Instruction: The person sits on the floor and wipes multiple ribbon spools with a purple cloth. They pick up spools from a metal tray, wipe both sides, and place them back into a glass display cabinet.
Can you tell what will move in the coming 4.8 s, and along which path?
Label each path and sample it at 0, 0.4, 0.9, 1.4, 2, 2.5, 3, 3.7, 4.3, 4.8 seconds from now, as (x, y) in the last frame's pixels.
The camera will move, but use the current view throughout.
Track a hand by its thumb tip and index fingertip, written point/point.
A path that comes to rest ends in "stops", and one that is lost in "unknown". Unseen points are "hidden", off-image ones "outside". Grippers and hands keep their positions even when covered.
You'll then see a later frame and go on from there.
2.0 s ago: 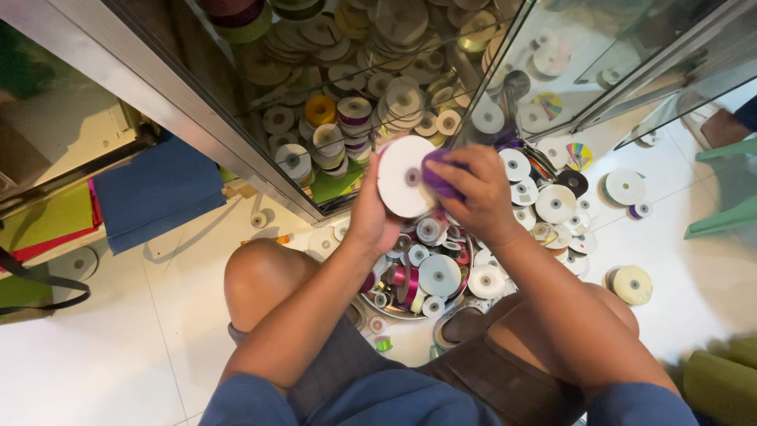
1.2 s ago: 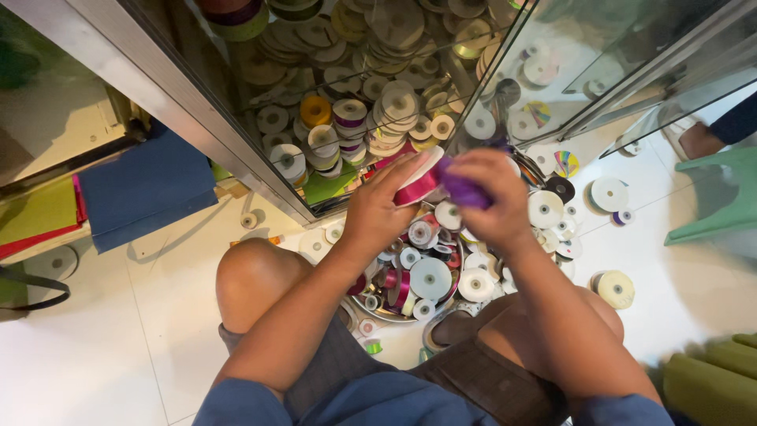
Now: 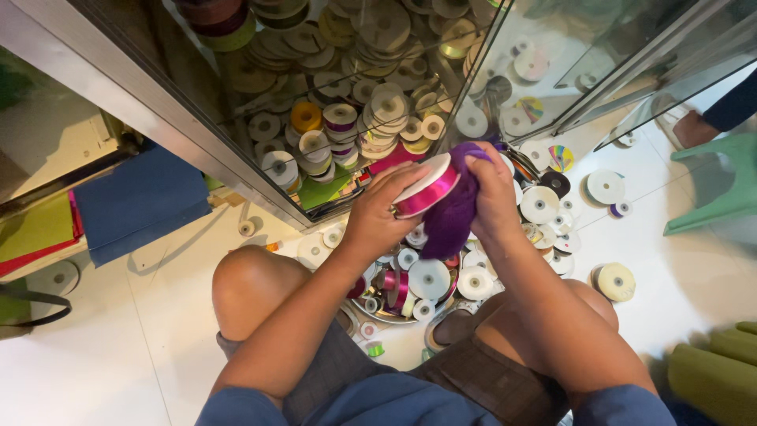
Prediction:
purple cloth: (455, 204) (419, 202) (422, 197) (443, 217) (448, 204) (439, 203) (453, 190) (437, 197) (442, 220) (448, 200)
white spool of magenta ribbon: (426, 187) (414, 175) (405, 186) (428, 184) (413, 186) (407, 184) (416, 188) (409, 193) stops
left hand: (425, 214)/(426, 177) (410, 207)/(417, 171) (404, 209)/(414, 178) (417, 216)/(423, 177) (412, 210)/(420, 169) (408, 207)/(415, 171) (427, 215)/(425, 169) (417, 216)/(420, 174) stops
right hand: (469, 166)/(465, 159) (415, 220)/(411, 193) (413, 215)/(412, 189) (460, 164)/(456, 158) (445, 176)/(443, 161) (443, 175)/(439, 161) (452, 182)/(447, 166) (427, 212)/(424, 182) (450, 170)/(445, 157) (437, 197)/(436, 175)

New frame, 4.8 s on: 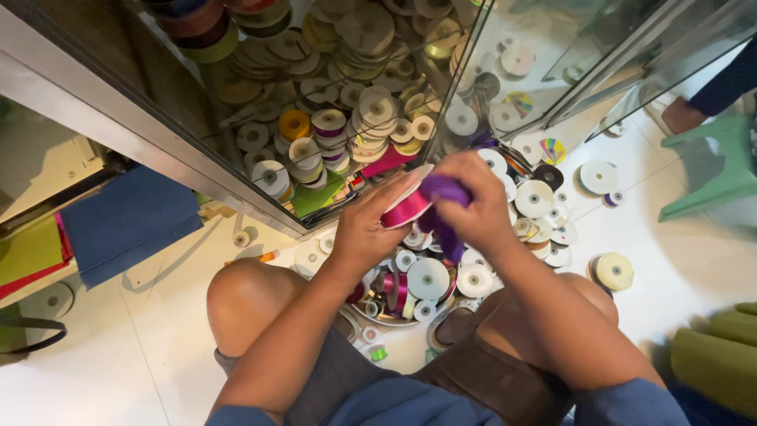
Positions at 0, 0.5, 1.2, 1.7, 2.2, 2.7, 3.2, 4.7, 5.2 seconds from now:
purple cloth: (445, 205) (444, 214) (426, 242) (468, 189) (459, 211) (432, 183) (415, 176) (418, 173) (454, 220)
white spool of magenta ribbon: (408, 200) (413, 193) (414, 200) (414, 207) (414, 209) (399, 187) (402, 197) (393, 190) (391, 190)
left hand: (416, 223)/(418, 182) (422, 218)/(416, 178) (427, 222)/(420, 180) (434, 238)/(431, 185) (437, 239)/(427, 189) (361, 181)/(395, 172) (376, 182)/(405, 179) (386, 185)/(384, 168) (385, 183)/(380, 166)
right hand: (433, 202)/(431, 180) (447, 181)/(447, 164) (442, 179)/(431, 178) (454, 200)/(453, 176) (451, 199)/(445, 181) (436, 198)/(428, 172) (415, 197)/(412, 168) (408, 189)/(413, 161) (436, 188)/(433, 162)

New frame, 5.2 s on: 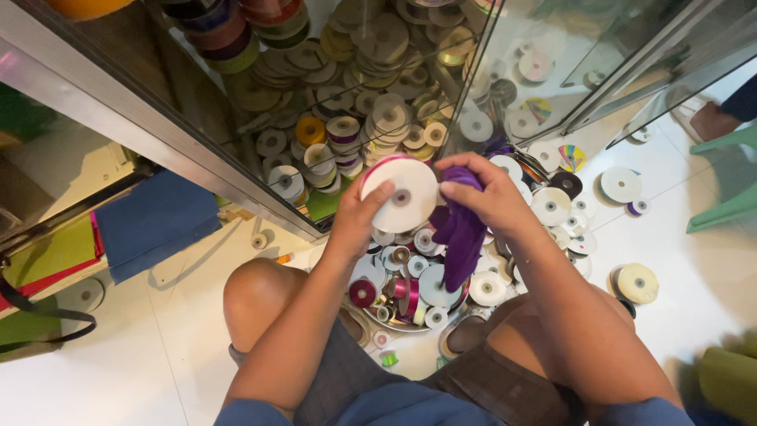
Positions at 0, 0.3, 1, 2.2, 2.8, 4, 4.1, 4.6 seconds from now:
purple cloth: (461, 225) (454, 211) (458, 228) (450, 223) (445, 229) (635, 187) (639, 193) (644, 182)
white spool of magenta ribbon: (400, 195) (402, 195) (421, 180) (345, 31) (325, 13) stops
white spool of magenta ribbon: hidden hidden hidden (460, 218) (460, 218) (460, 218) (460, 218) (482, 209)
left hand: (394, 188)/(390, 172) (399, 189)/(393, 174) (408, 195)/(412, 189) (341, 32)/(353, 42) (379, 51)/(366, 28) (474, 258)/(475, 251) (474, 264)/(475, 260) (498, 222)/(482, 217)
right hand: (444, 193)/(441, 167) (433, 199)/(439, 191) (453, 176)/(445, 183) (430, 234)/(425, 214) (426, 242)/(423, 222) (653, 147)/(664, 134) (660, 149)/(666, 139) (639, 170)/(638, 150)

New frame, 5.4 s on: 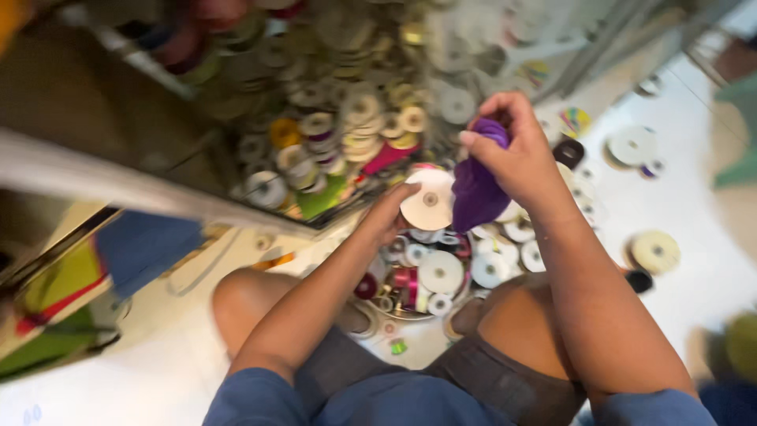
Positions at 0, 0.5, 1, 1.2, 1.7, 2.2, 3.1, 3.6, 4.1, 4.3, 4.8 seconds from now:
purple cloth: (480, 180) (331, 201) (304, 198) (339, 202) (320, 210) (357, 214) (366, 200) (327, 205) (358, 193) (342, 216) (339, 214)
white spool of magenta ribbon: (429, 199) (340, 177) (307, 172) (337, 197) (325, 174) (320, 178) (328, 185) (328, 181) (326, 185) (335, 186) (333, 185)
left hand: (425, 191)/(426, 192) (312, 181)/(338, 167) (264, 170)/(285, 137) (320, 178)/(340, 158) (283, 169)/(305, 138) (269, 169)/(300, 137) (283, 169)/(313, 141) (266, 164)/(318, 147) (272, 175)/(315, 145) (285, 175)/(323, 149) (277, 170)/(324, 152)
right hand: (466, 142)/(485, 116) (333, 186)/(323, 168) (307, 219)/(290, 191) (325, 179)/(313, 155) (324, 225)/(306, 213) (359, 199)/(342, 188) (357, 185)/(346, 171) (333, 221)/(318, 214) (350, 191)/(340, 178) (332, 219)/(322, 208) (340, 231)/(328, 225)

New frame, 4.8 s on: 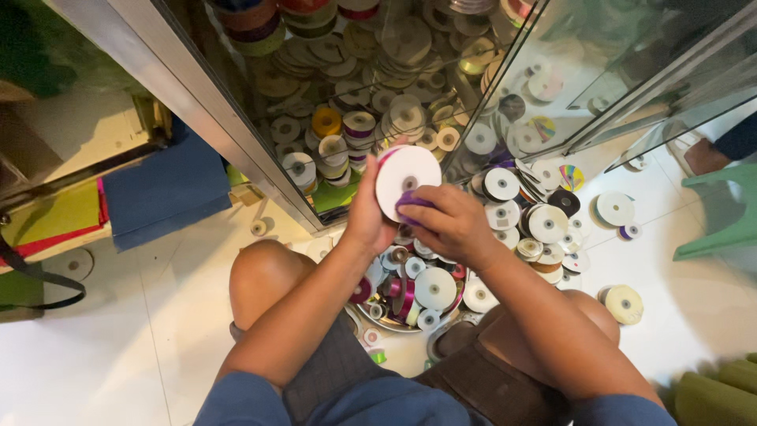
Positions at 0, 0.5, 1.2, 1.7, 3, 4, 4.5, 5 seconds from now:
purple cloth: (413, 208) (422, 192) (415, 211) (472, 205) (448, 246) (460, 215) (457, 236) (429, 206)
white spool of magenta ribbon: (408, 182) (419, 193) (417, 179) (433, 190) (442, 198) (427, 193) (445, 196) (426, 188)
left hand: (367, 157)/(408, 150) (389, 166)/(429, 162) (368, 160)/(424, 152) (432, 209)/(419, 163) (444, 221)/(445, 191) (433, 213)/(439, 177) (443, 222)/(443, 186) (429, 216)/(438, 176)
right hand: (409, 225)/(401, 216) (420, 203)/(407, 189) (413, 224)/(403, 215) (483, 165)/(486, 148) (467, 180)/(456, 176) (451, 196)/(452, 183) (476, 178)/(468, 170) (423, 226)/(418, 211)

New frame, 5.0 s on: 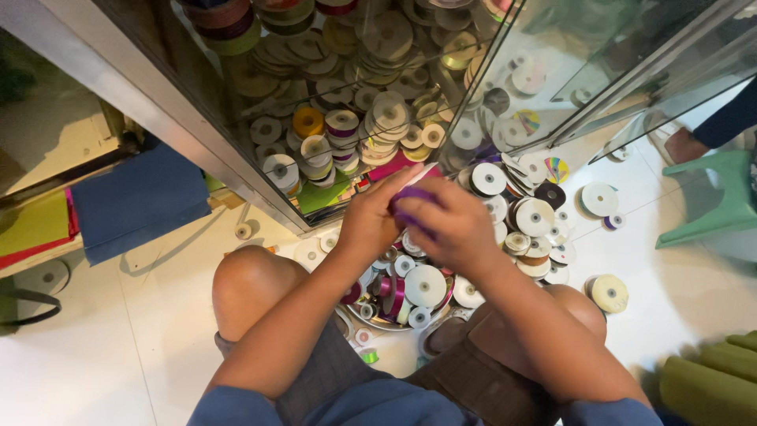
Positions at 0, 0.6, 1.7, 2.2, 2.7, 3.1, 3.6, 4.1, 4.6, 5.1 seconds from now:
purple cloth: (413, 206) (436, 201) (448, 215) (440, 224) (446, 209) (435, 223) (447, 192) (434, 205) (393, 188) (422, 199)
white spool of magenta ribbon: (409, 187) (409, 190) (411, 191) (420, 192) (418, 185) (410, 189) (392, 176) (398, 175) (404, 169) (391, 173)
left hand: (414, 215)/(421, 175) (407, 217)/(419, 172) (412, 219)/(418, 174) (425, 218)/(424, 176) (418, 212)/(418, 169) (406, 220)/(412, 177) (366, 172)/(379, 171) (370, 172)/(385, 167) (376, 173)/(390, 172) (363, 168)/(377, 166)
right hand: (407, 226)/(402, 211) (424, 205)/(420, 192) (445, 181)/(440, 167) (457, 176)/(447, 167) (460, 171)/(448, 159) (446, 179)/(437, 165) (448, 183)/(448, 163) (424, 175)/(423, 158) (397, 205)/(388, 192) (416, 186)/(409, 172)

